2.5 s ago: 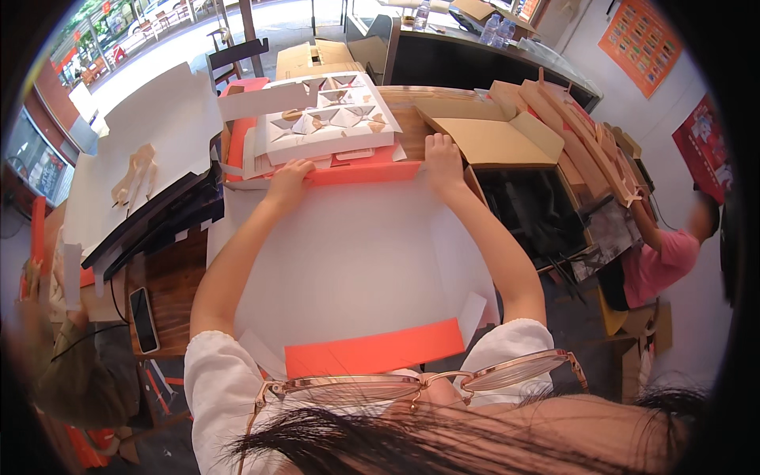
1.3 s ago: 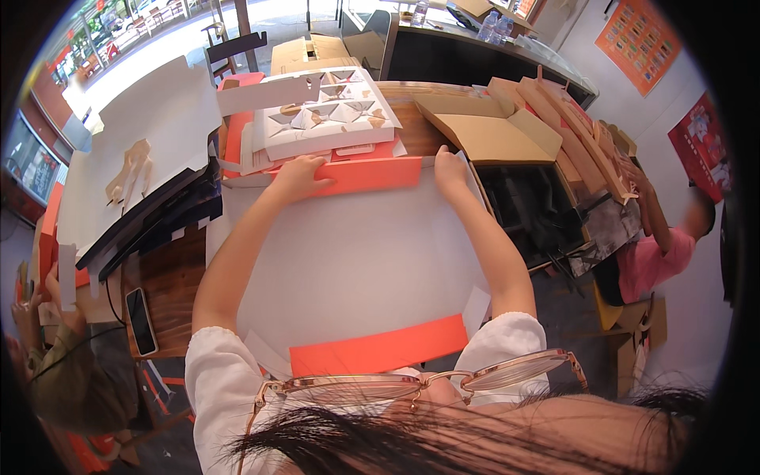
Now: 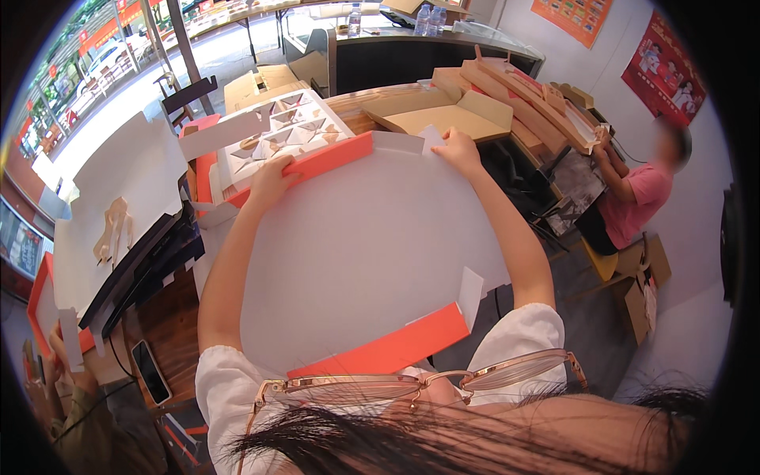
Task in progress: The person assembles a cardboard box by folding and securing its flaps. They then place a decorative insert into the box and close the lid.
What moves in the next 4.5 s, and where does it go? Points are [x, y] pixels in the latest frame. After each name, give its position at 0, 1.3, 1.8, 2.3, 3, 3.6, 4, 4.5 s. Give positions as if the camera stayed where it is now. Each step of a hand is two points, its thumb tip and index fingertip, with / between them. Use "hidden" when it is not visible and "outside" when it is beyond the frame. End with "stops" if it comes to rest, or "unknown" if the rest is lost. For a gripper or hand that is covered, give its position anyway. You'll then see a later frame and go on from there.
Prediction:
orange and white cardboard box: [362, 246] [326, 271] [328, 266] [337, 265] stops
left hand: [298, 176]/[290, 168] [218, 220]/[218, 210] [219, 205]/[220, 205] [218, 203]/[219, 195] [220, 209]/[223, 207] [214, 217]/[211, 213] stops
right hand: [431, 150]/[441, 141] [339, 181]/[345, 174] [349, 176]/[350, 169] [353, 177]/[357, 167] stops

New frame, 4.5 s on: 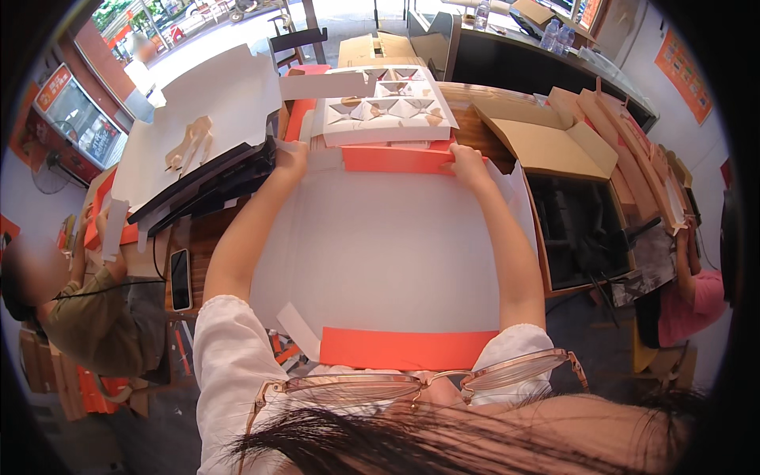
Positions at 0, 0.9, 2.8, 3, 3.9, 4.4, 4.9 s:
orange and white cardboard box: [398, 247] [393, 246] [477, 201] [465, 207] [374, 181] [381, 185] [381, 183]
left hand: [293, 156]/[295, 153] [333, 168]/[328, 151] [366, 168]/[369, 152] [355, 189]/[360, 171] [290, 223]/[286, 210] [292, 228]/[288, 195] [296, 232]/[297, 209]
right hand: [440, 165]/[450, 158] [441, 167]/[447, 159] [563, 286]/[568, 272] [561, 276]/[572, 257] [459, 191]/[478, 160] [470, 204]/[473, 177] [479, 217]/[481, 206]

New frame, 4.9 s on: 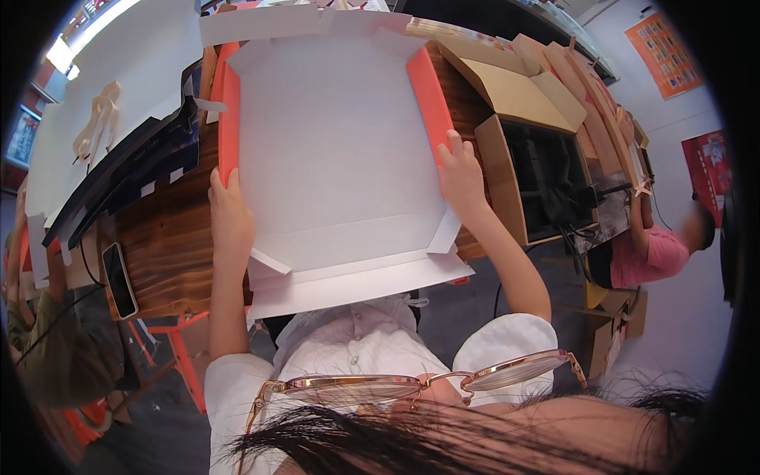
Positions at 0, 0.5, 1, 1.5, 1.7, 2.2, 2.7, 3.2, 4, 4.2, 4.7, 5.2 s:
left hand: [234, 199]/[232, 171] [237, 189]/[232, 167] [245, 194]/[257, 171] [240, 246]/[249, 219] [232, 276]/[241, 234] [261, 256]/[260, 245] [275, 315]/[270, 235] [261, 277]/[253, 243] [259, 235]/[247, 232] [259, 237]/[247, 232] [251, 232]/[245, 223] [219, 225]/[227, 202]
right hand: [443, 165]/[446, 154] [461, 228]/[453, 203] [449, 210]/[445, 198] [449, 208]/[446, 195] [450, 209]/[447, 197] [450, 207]/[456, 203] [450, 208]/[458, 205] [450, 208]/[458, 205] [463, 195]/[457, 193] [449, 208]/[456, 204] [444, 205]/[449, 194] [446, 206]/[448, 196]

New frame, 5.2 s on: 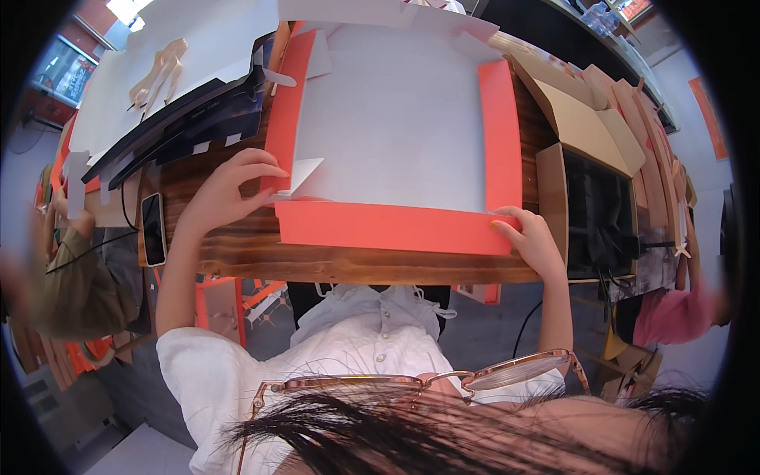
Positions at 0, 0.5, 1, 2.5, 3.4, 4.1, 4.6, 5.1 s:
orange and white cardboard box: [394, 131] [399, 129] [396, 129] [406, 125] [399, 115] [399, 118] [404, 121] [402, 158]
left hand: [269, 195]/[282, 174] [289, 190]/[313, 168] [288, 189]/[312, 179] [314, 232]/[330, 178] [314, 216]/[320, 187] [329, 214]/[312, 195] [331, 216]/[331, 197] [321, 275]/[329, 251]
right hand: [496, 224]/[500, 215] [496, 225]/[501, 215] [496, 224]/[501, 216] [488, 239]/[506, 199] [487, 225]/[494, 197] [475, 223]/[495, 209] [506, 195]/[515, 183] [501, 193]/[510, 179]

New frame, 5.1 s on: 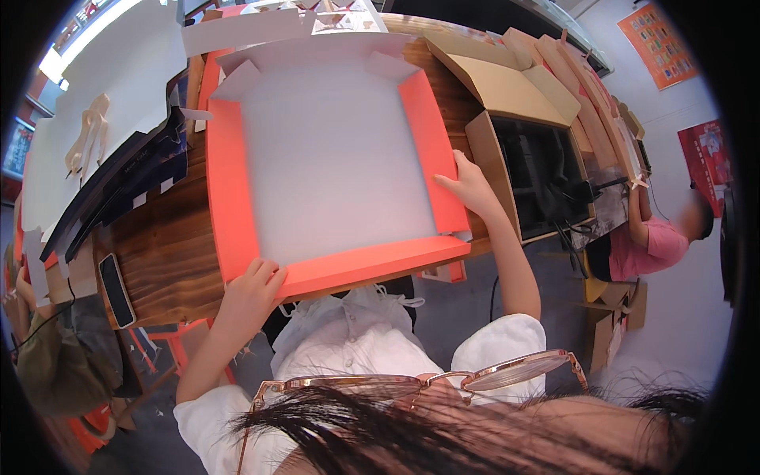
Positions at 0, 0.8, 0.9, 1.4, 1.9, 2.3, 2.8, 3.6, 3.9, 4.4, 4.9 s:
orange and white cardboard box: [330, 164] [328, 170] [323, 167] [316, 166] [313, 166] [310, 168] [311, 171] [310, 169] [315, 168] [331, 165] [334, 167]
left hand: [279, 297]/[281, 272] [294, 298]/[280, 271] [292, 303]/[282, 266] [228, 278]/[238, 269] [234, 269]/[238, 269] [236, 272]/[239, 271] [239, 281]/[242, 287] [236, 282]/[240, 281] [248, 317]/[262, 285] [265, 302]/[263, 282] [269, 303]/[261, 283]
right hand: [437, 174]/[444, 158] [429, 219]/[434, 174] [423, 254]/[414, 212] [422, 266]/[422, 241] [407, 281]/[424, 248] [413, 282]/[427, 254] [411, 277]/[430, 256] [412, 276]/[429, 256] [411, 278]/[429, 257] [451, 220]/[465, 194] [452, 229]/[460, 217]

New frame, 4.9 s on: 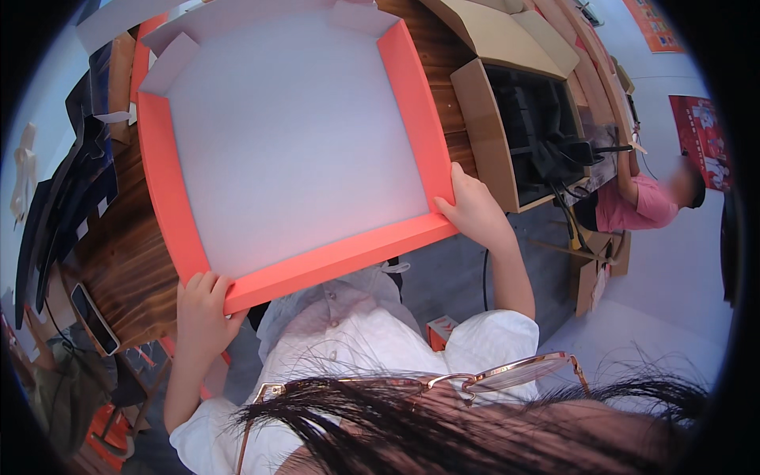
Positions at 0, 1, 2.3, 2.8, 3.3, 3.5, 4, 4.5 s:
orange and white cardboard box: [292, 137] [295, 162] [424, 126] [436, 170] [334, 198] [294, 207] [271, 177] [271, 165]
left hand: [243, 306]/[230, 286] [273, 332]/[271, 306] [180, 280]/[162, 242] [241, 197]/[283, 173] [253, 295]/[266, 273] [253, 316]/[260, 293] [285, 303]/[303, 287] [235, 369]/[239, 361]
right hand: [439, 196]/[448, 180] [455, 250]/[447, 257] [553, 252]/[549, 213] [598, 220]/[589, 180] [433, 79]/[412, 52] [351, 67]/[343, 48] [272, 15]/[262, 5] [357, 139]/[354, 114]

